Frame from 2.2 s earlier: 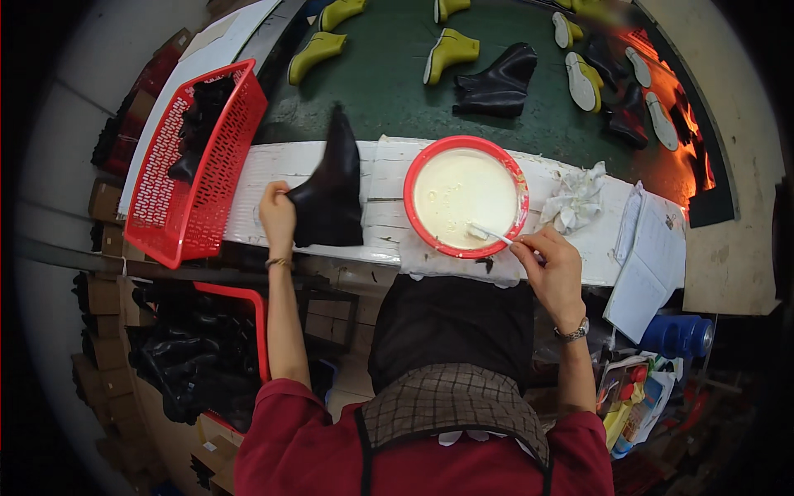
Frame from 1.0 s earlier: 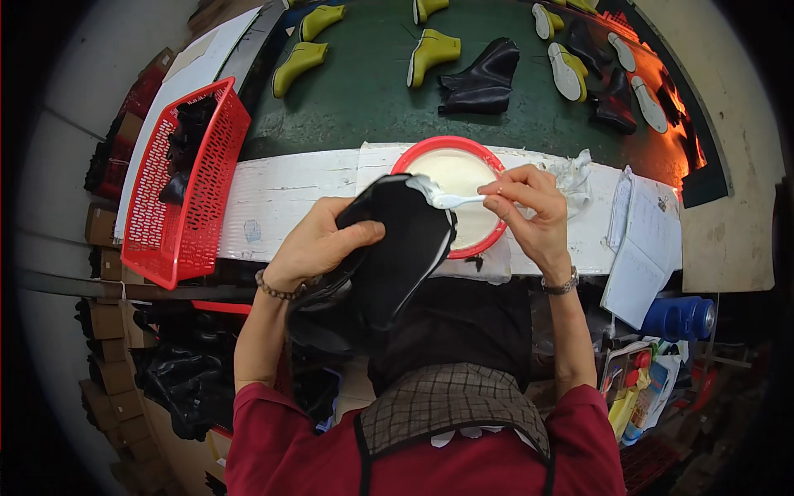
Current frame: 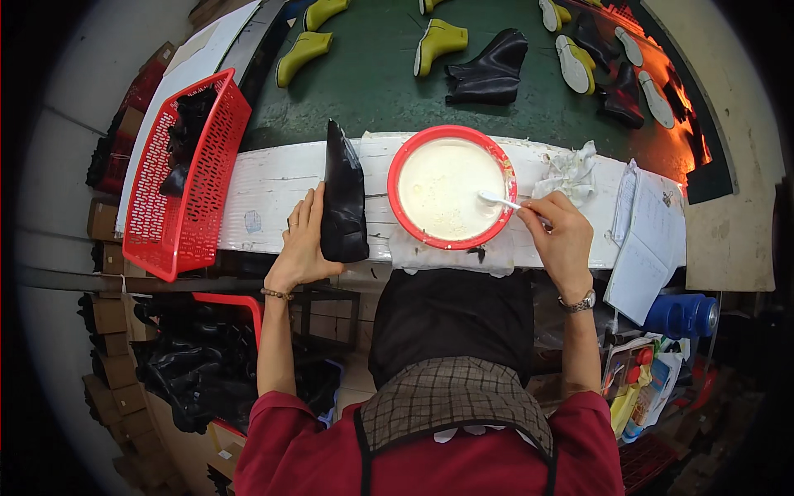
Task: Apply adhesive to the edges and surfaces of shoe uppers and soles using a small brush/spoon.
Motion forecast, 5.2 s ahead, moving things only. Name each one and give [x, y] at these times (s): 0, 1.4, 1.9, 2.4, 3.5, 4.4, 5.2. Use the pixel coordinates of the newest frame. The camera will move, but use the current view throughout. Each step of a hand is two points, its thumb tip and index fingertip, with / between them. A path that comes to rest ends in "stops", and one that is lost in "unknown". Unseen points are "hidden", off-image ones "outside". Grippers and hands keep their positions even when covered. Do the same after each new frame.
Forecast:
white glue brush: [502, 201] [472, 192] [477, 192] [463, 216] [519, 170] [466, 152] [490, 153]
black boot upper: [344, 201] [400, 195] [411, 199] [409, 178] [371, 185] [425, 227] [358, 169]
left hand: [342, 269]/[320, 186] [368, 238]/[331, 199] [372, 228]/[348, 187] [378, 202]/[352, 154] [303, 209]/[306, 201] [351, 231]/[365, 206] [307, 207]/[310, 186]
right hand: [523, 214]/[528, 209] [493, 215]/[497, 204] [499, 208]/[502, 199] [493, 224]/[496, 209] [539, 183]/[541, 175] [495, 156]/[493, 142] [508, 162]/[506, 150]

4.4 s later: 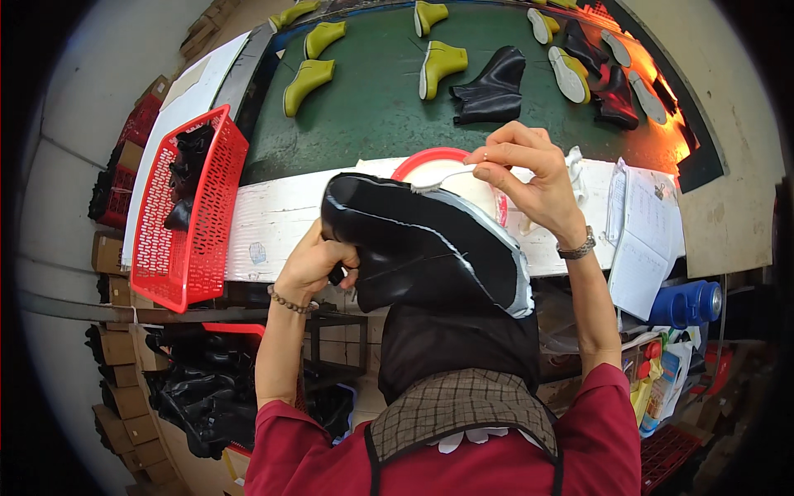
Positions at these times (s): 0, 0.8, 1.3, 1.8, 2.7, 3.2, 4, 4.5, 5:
white glue brush: [452, 174] [476, 171] [537, 185] [538, 203] [537, 193] [554, 183] [503, 208] [500, 208] [456, 214]
black boot upper: [419, 248] [351, 197] [374, 80] [462, 24] [485, 31] stops
black boot upper: [180, 212] [180, 212] [180, 212] [180, 212] [189, 201] [153, 175] [311, 212] [353, 243] [371, 260]
left hand: [351, 257]/[362, 232] [308, 236]/[309, 217] [352, 134]/[348, 136] [453, 41]/[435, 30] [210, 212]/[214, 221] [146, 187]/[147, 189] [329, 205]/[287, 184] [353, 239]/[348, 218] [376, 242]/[372, 219]
right hand: [479, 175]/[476, 162] [494, 178]/[492, 167] [533, 199]/[527, 196] [534, 212]/[530, 208] [537, 197]/[533, 192] [554, 196]/[547, 189] [524, 223]/[528, 218] [520, 217]/[524, 205] [480, 219]/[479, 207]

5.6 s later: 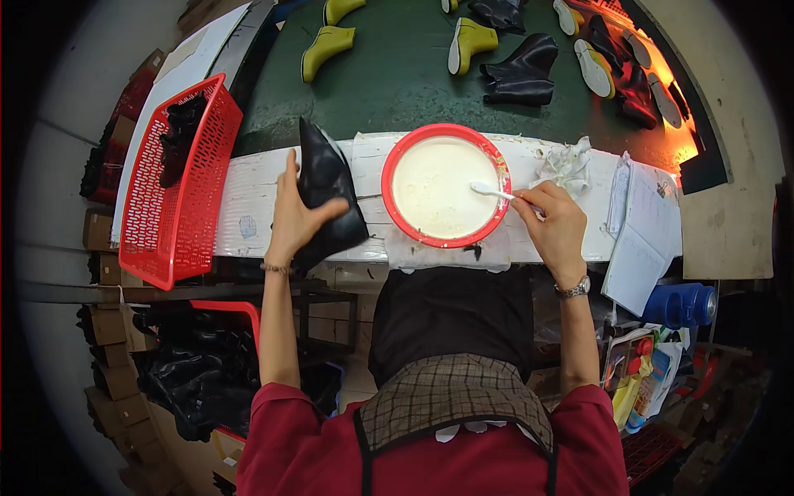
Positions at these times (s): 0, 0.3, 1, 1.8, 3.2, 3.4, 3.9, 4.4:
white glue brush: [495, 192] [499, 198] [447, 182] [454, 215] [496, 213] [478, 192] [463, 189] [417, 193]
black boot upper: [326, 198] [327, 199] [371, 175] [370, 150] [345, 230] [367, 239] [405, 252] [443, 278]
left hand: [343, 204]/[293, 153] [320, 256]/[311, 192] [339, 256]/[339, 184] [361, 211]/[328, 152] [293, 264]/[302, 220] [309, 266]/[316, 218] [341, 271]/[359, 231] [375, 286]/[402, 262]
right hand: [517, 202]/[522, 197] [519, 208]/[524, 201] [480, 198]/[481, 182] [480, 222]/[482, 205] [513, 211]/[513, 196] [502, 197]/[501, 180] [493, 191]/[490, 173] [453, 185]/[446, 168]

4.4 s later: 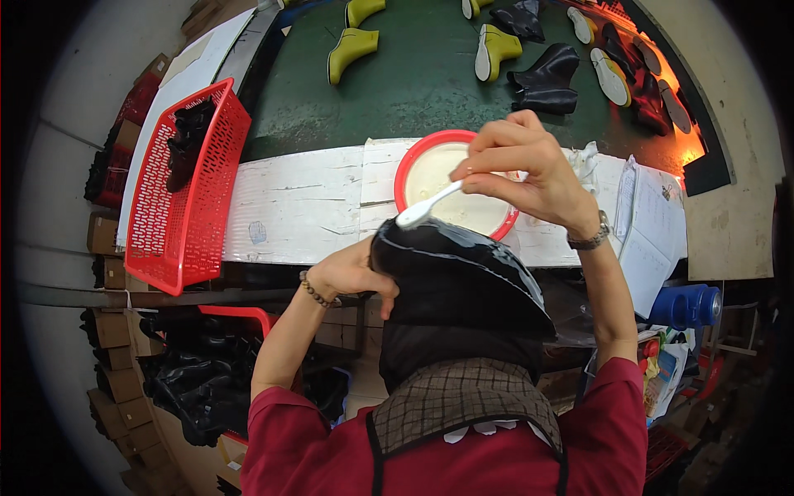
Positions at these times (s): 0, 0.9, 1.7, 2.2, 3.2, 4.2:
white glue brush: [434, 200] [551, 156] [555, 187] [541, 164] hidden [537, 164]
black boot upper: [457, 283] [343, 139] [407, 73] stops
black boot upper: hidden hidden [177, 156] [183, 167] [307, 186] [311, 192]
left hand: [389, 292]/[416, 268] [323, 200]/[333, 173] [238, 84]/[231, 67] [172, 184]/[165, 184] [273, 217]/[271, 212] [277, 231]/[278, 227]
right hand: [469, 191]/[463, 174] [547, 173]/[542, 171] [556, 188]/[553, 184] [537, 183]/[538, 177] unknown

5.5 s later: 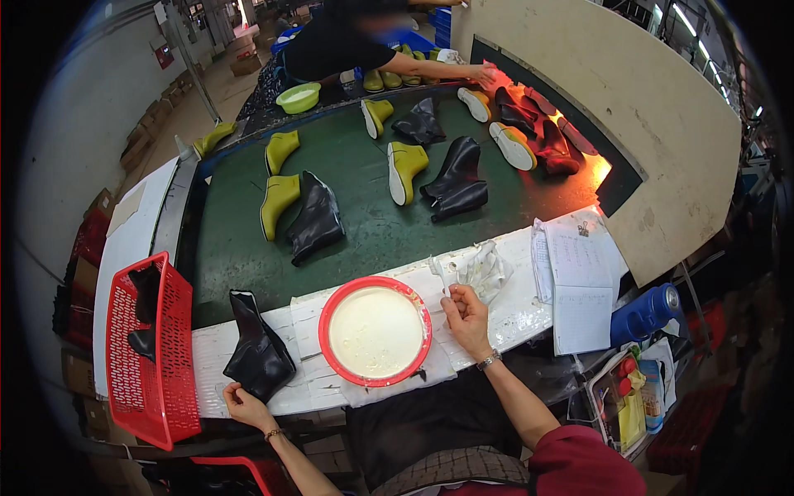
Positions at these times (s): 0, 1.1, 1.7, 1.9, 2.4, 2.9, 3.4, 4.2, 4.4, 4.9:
white glue brush: [443, 278] [442, 277] [440, 276] [439, 275] [440, 277] [439, 275] [424, 312] [387, 337] [374, 352] [430, 302]
black boot upper: [258, 351] [258, 351] [259, 342] [256, 342] [244, 344] [250, 354] [279, 383] [322, 385] [307, 371] [269, 340]
left hand: [237, 390]/[238, 387] [233, 391]/[227, 383] [273, 339]/[231, 303] [256, 333]/[222, 307] [242, 334]/[215, 324] [257, 345]/[230, 326] [286, 385]/[275, 371] [319, 377]/[308, 359] [302, 359]/[291, 346] [299, 380]/[241, 330]
right hand: [444, 302]/[447, 293] [443, 300]/[446, 292] [441, 299]/[445, 291] [442, 298]/[446, 290] [441, 300]/[445, 291] [442, 298]/[444, 290] [445, 315]/[445, 306] [408, 336]/[407, 328] [397, 345]/[395, 338] [445, 313]/[449, 310]

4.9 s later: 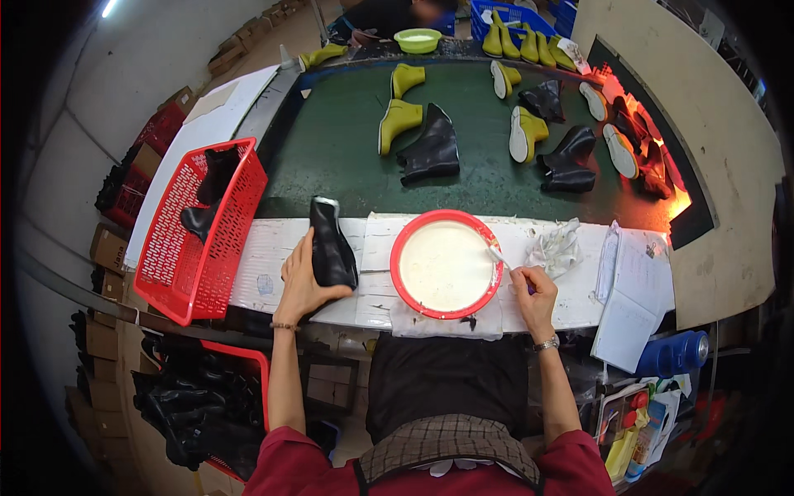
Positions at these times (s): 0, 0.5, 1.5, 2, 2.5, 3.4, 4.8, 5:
white glue brush: [501, 258] [496, 261] [492, 234] [482, 265] [467, 289] [488, 284] [464, 273] [494, 272]
black boot upper: [331, 248] [325, 248] [415, 274] [415, 251] [408, 223] [348, 286] [421, 317] [397, 293]
left hand: [348, 294]/[309, 228] [311, 292]/[319, 248] [378, 318]/[395, 276] [384, 304]/[389, 252] [368, 279]/[395, 226] [301, 305]/[305, 282] [358, 328]/[376, 305] [339, 314]/[352, 289]
right hand: [512, 273]/[515, 272] [513, 271]/[517, 269] [509, 247]/[512, 239] [499, 275]/[503, 262] [486, 299]/[487, 289] [502, 283]/[503, 274] [485, 273]/[483, 258] [504, 275]/[501, 266]

